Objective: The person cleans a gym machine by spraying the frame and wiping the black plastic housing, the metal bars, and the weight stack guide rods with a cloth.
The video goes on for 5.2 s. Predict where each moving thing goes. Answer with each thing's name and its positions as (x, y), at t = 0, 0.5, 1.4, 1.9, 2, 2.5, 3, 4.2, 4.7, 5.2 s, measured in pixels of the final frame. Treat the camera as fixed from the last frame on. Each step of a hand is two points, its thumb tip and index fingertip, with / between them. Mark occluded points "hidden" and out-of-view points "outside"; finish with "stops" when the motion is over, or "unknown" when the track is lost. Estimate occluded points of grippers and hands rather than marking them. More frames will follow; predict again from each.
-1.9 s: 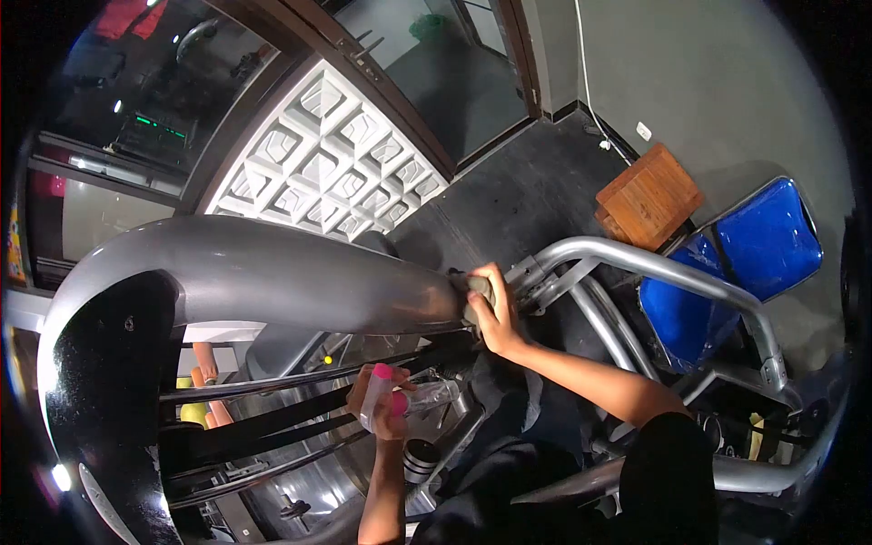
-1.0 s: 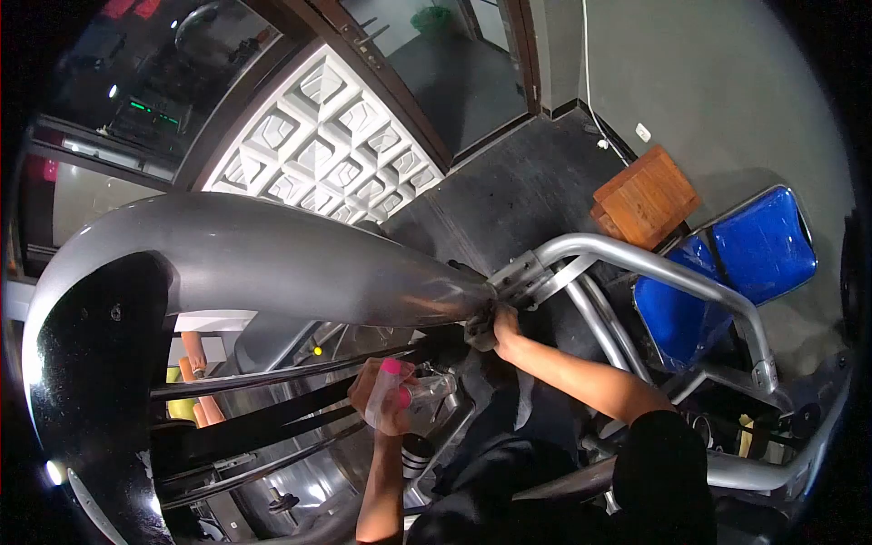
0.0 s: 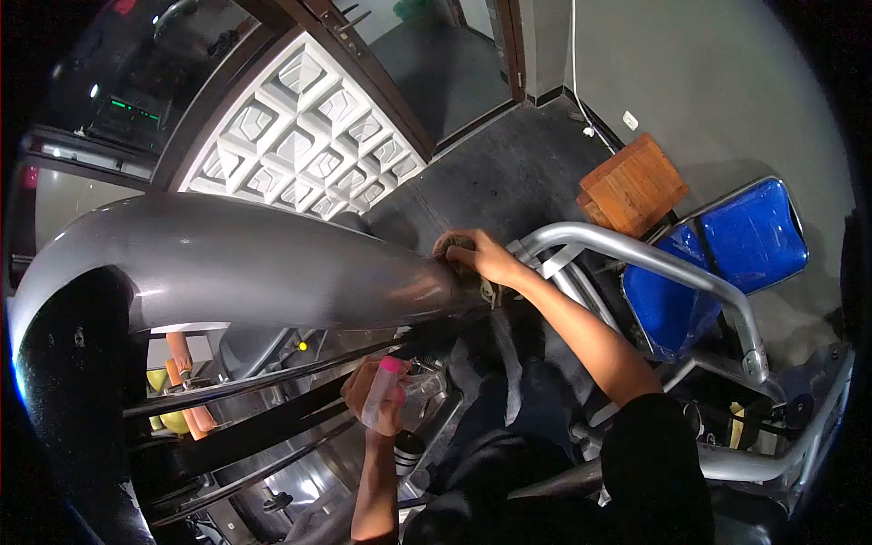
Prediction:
clear spray bottle with pink nozzle: (401, 391) (400, 389) (401, 389) (402, 400) (401, 404) (387, 452) (343, 515) (286, 534) (275, 508) (277, 506)
olive-grey cleaning cloth: (470, 266) (480, 294) (460, 336) (475, 323) (485, 312) (473, 350) (423, 447) (327, 448) (326, 456) (322, 451)
left hand: (393, 399)/(396, 358) (390, 384)/(395, 359) (394, 390)/(401, 359) (401, 398)/(408, 371) (400, 400)/(408, 374) (380, 451)/(390, 422) (326, 522)/(336, 485) (275, 525)/(268, 520) (262, 494)/(260, 492) (266, 495)/(262, 487)
right hand: (444, 250)/(436, 250) (475, 267)/(470, 266) (480, 296)/(480, 294) (481, 281)/(463, 287) (482, 268)/(466, 281) (476, 323)/(465, 309) (410, 436)/(383, 412) (301, 444)/(283, 421) (299, 449)/(277, 431) (301, 443)/(277, 423)

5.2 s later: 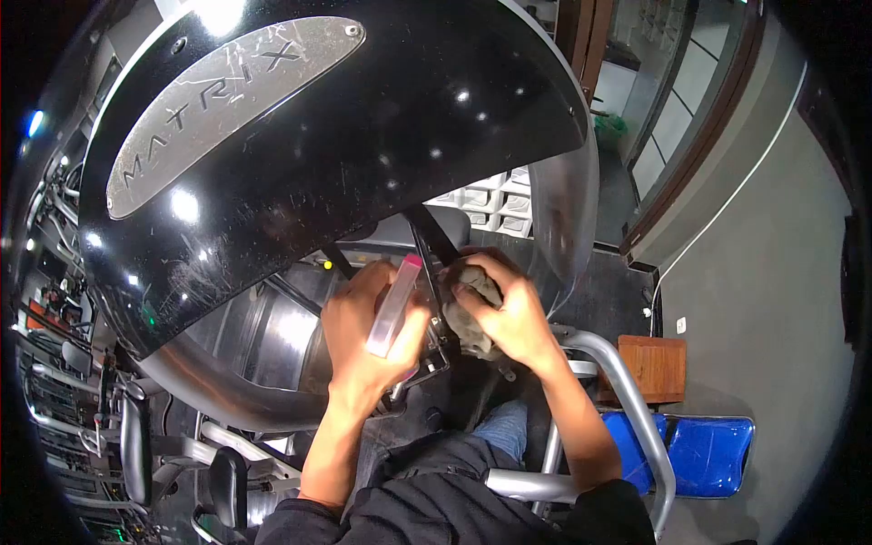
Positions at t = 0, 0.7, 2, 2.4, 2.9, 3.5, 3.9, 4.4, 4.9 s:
clear spray bottle with pink nozzle: (395, 313) (372, 340) (412, 342) (415, 337) (430, 329) (450, 329) (455, 329) (457, 341) (460, 343)
olive-grey cleaning cloth: (471, 308) (452, 263) (479, 332) (482, 288) (477, 323) (492, 341) (491, 349) (488, 343) (506, 359)
left hand: (413, 295)/(397, 290) (387, 314)/(387, 314) (422, 305)/(424, 307) (432, 305)/(431, 306) (453, 305)/(442, 305) (471, 317)/(472, 309) (470, 320)/(471, 313) (475, 333)/(472, 322) (472, 335)/(467, 321)
right hand: (463, 290)/(458, 264) (434, 264)/(435, 236) (467, 329)/(472, 313) (474, 272)/(481, 256) (468, 313)/(474, 297) (484, 331)/(490, 318) (485, 347)/(490, 331) (487, 339)/(489, 326) (504, 349)/(507, 346)

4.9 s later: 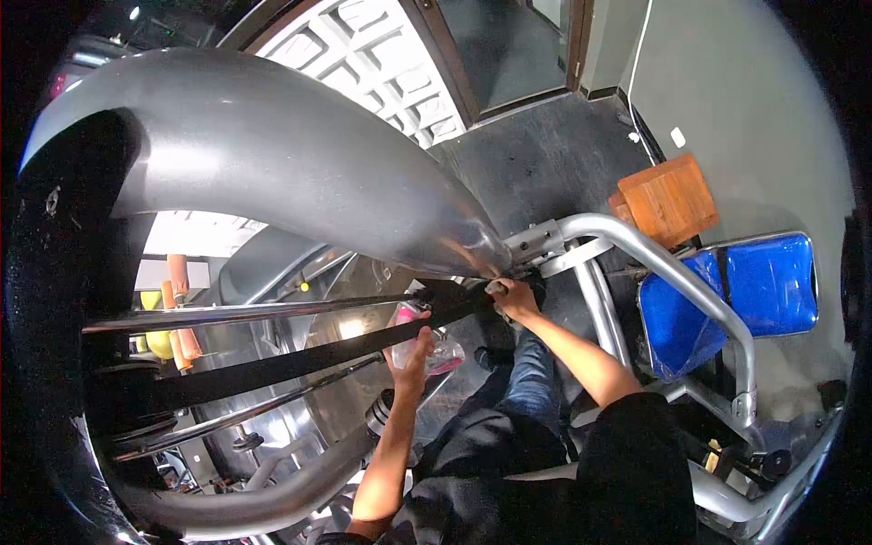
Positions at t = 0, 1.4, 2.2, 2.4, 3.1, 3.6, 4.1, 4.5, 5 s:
clear spray bottle with pink nozzle: (420, 341) (418, 338) (433, 331) (444, 327) (365, 382) (336, 413) (330, 424) (322, 434) (318, 452)
olive-grey cleaning cloth: (499, 297) (479, 312) (483, 314) (488, 319) (437, 355) (442, 357) (429, 354) (300, 379) (299, 383)
left hand: (427, 325)/(415, 310) (432, 319)/(421, 302) (451, 310)/(445, 297) (466, 303)/(458, 289) (386, 365)/(381, 351) (336, 397)/(340, 386) (331, 401)/(335, 399) (321, 421)/(316, 410) (314, 434)/(318, 429)
right hand: (490, 289)/(493, 281) (497, 280)/(482, 276) (506, 285)/(477, 283) (501, 282)/(472, 283) (455, 313)/(427, 321) (441, 318)/(411, 330) (434, 313)/(404, 326) (314, 332)/(276, 354) (296, 338)/(269, 355)

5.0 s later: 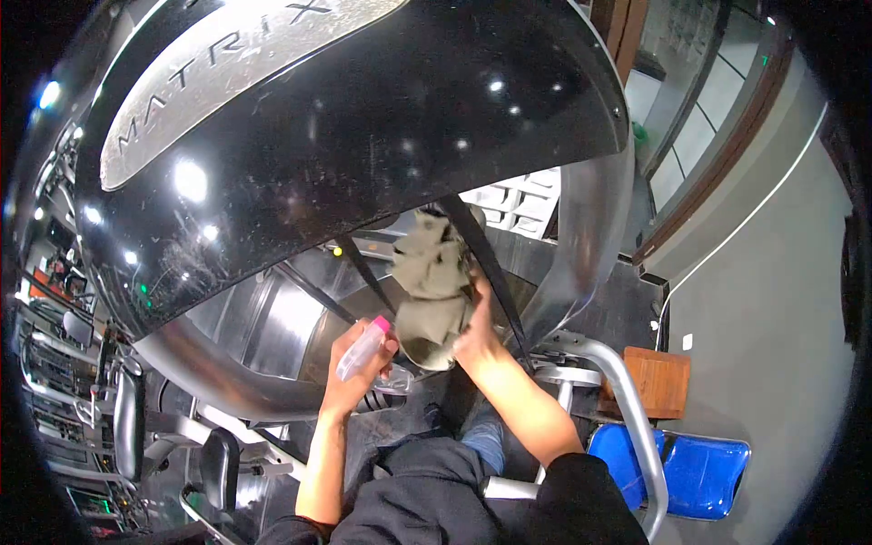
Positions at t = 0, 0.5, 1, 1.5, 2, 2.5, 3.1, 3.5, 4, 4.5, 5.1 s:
clear spray bottle with pink nozzle: (373, 357) (332, 356) (327, 322) (311, 340) (291, 357) (290, 350) (294, 322) (294, 322) (293, 323) (285, 332) (284, 342)
olive-grey cleaning cloth: (433, 289) (463, 326) (440, 339) (428, 252) (404, 252) (413, 260) (420, 264) (423, 265) (314, 274) (405, 260) (400, 262)
left hand: (391, 338)/(389, 339) (347, 337)/(347, 334) (351, 291)/(355, 290) (338, 301)/(337, 311) (304, 334)/(312, 325) (300, 331)/(309, 322) (306, 306)/(320, 300) (299, 302)/(318, 290) (294, 302)/(311, 300) (284, 312)/(300, 312) (279, 321)/(299, 322)
right hand: (470, 259)/(432, 252) (485, 299)/(449, 292) (478, 313)/(445, 286) (408, 252)/(408, 217) (391, 237)/(376, 215) (380, 226)/(402, 209) (329, 263)/(320, 250) (397, 273)/(383, 259) (335, 255)/(302, 229) (387, 281)/(368, 264) (389, 270)/(379, 251)

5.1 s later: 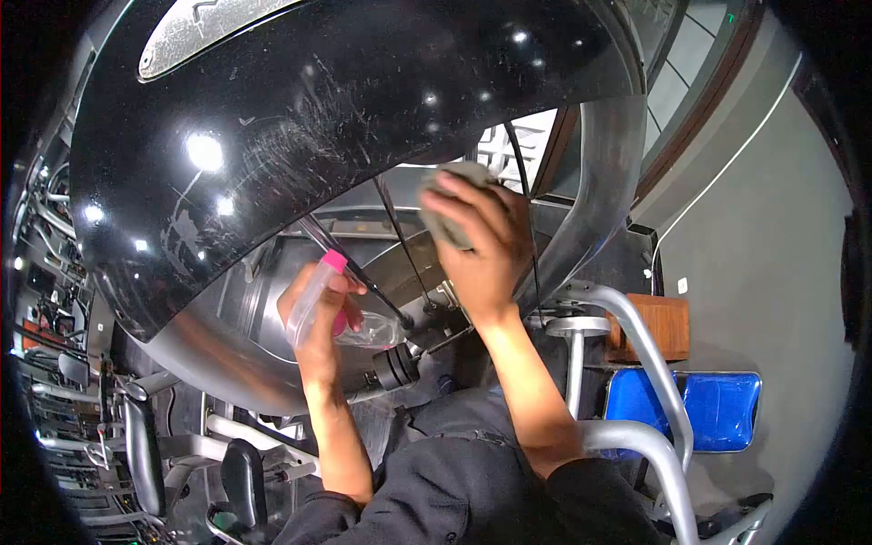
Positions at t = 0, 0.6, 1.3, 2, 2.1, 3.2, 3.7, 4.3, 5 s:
clear spray bottle with pink nozzle: (335, 305) (392, 283) (412, 279) (414, 276) (412, 275) (413, 267) (414, 267) (413, 267) (414, 278)
olive-grey cleaning cloth: (454, 202) (469, 173) (484, 169) (470, 154) (472, 175) (494, 167) (477, 222) (476, 231) (467, 224)
left hand: (331, 279)/(346, 283) (406, 256)/(409, 264) (426, 254)/(421, 265) (424, 250)/(418, 263) (422, 250)/(416, 263) (422, 241)/(415, 252) (426, 239)/(420, 255) (426, 243)/(422, 257) (423, 247)/(423, 264)
right hand: (439, 214)/(436, 190) (464, 162)/(488, 138) (489, 141)/(491, 134) (456, 158)/(472, 139) (450, 174)/(463, 157) (482, 159)/(497, 142) (474, 182)/(467, 193) (470, 198)/(467, 203) (458, 222)/(470, 209)

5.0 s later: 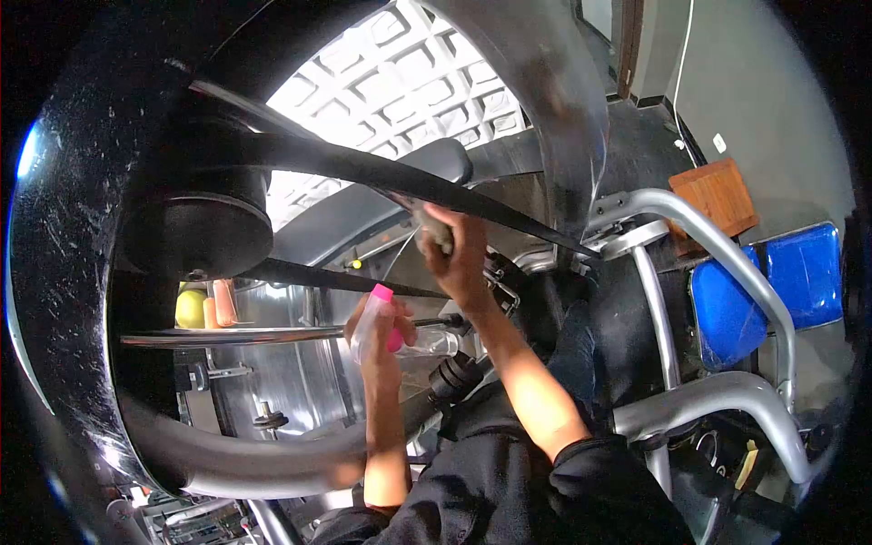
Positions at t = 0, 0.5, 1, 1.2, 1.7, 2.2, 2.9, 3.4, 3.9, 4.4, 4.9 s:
clear spray bottle with pink nozzle: (392, 330) (390, 332) (397, 332) (401, 333) (411, 329) (415, 329) (417, 328) (413, 326) (387, 347) (340, 373) (345, 342)
olive-grey cleaning cloth: (433, 228) (468, 261) (450, 228) (478, 254) (464, 247) (441, 209) (482, 268) (483, 261) (465, 254) (401, 296) (390, 281)
left hand: (381, 298)/(401, 304) (379, 303)/(390, 308) (387, 304)/(402, 308) (392, 302)/(406, 311) (409, 296)/(421, 309) (414, 301)/(422, 311) (416, 301)/(424, 310) (412, 296)/(420, 306) (380, 323)/(391, 324) (337, 342)/(351, 348) (339, 314)/(333, 324)
right hand: (423, 230)/(426, 210) (457, 253)/(458, 244) (435, 201)/(434, 192) (463, 225)/(462, 215) (459, 224)/(461, 218) (428, 215)/(425, 200) (484, 251)/(499, 245) (471, 230)/(474, 227) (466, 228)/(469, 229) (340, 274)/(335, 256) (351, 286)/(359, 267)

